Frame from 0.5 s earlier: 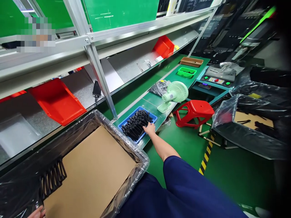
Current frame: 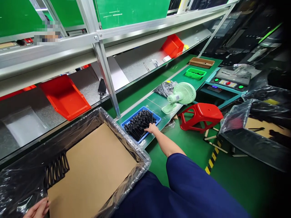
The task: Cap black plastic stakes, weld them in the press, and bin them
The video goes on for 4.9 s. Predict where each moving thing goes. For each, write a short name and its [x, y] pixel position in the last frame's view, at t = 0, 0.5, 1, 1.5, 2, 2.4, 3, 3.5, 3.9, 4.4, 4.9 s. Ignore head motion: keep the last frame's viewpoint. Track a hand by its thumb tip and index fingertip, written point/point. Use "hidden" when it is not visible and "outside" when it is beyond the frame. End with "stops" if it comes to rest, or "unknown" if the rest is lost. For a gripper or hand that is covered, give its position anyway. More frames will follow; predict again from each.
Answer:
bunch of black plastic stakes: hidden hidden [136, 127] [135, 126] [137, 120] [115, 126] [56, 195] [55, 200] [52, 191] [30, 200] [21, 211]
right hand: [144, 129]/[149, 125] [142, 130]/[145, 125] [131, 136]/[136, 127] [132, 134]/[136, 127] [134, 122]/[136, 119] [107, 131]/[109, 130] outside/[46, 203] outside/[42, 207] [49, 209]/[54, 197] [70, 170]/[74, 169] [77, 162]/[77, 164]

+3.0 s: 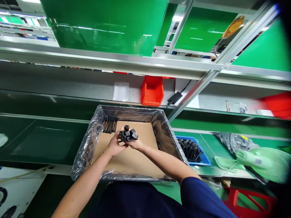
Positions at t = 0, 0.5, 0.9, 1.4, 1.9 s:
bunch of black plastic stakes: [128, 135] [123, 137] [121, 132] [105, 126] [101, 127]
left hand: [127, 144]/[126, 130] [122, 142]/[122, 127] [123, 139]/[123, 137] [110, 130]/[109, 129] [106, 129]/[105, 128]
right hand: [121, 140]/[123, 134] [115, 143]/[117, 134] [122, 138]/[122, 135] [122, 130]/[122, 132] [121, 130]/[120, 131]

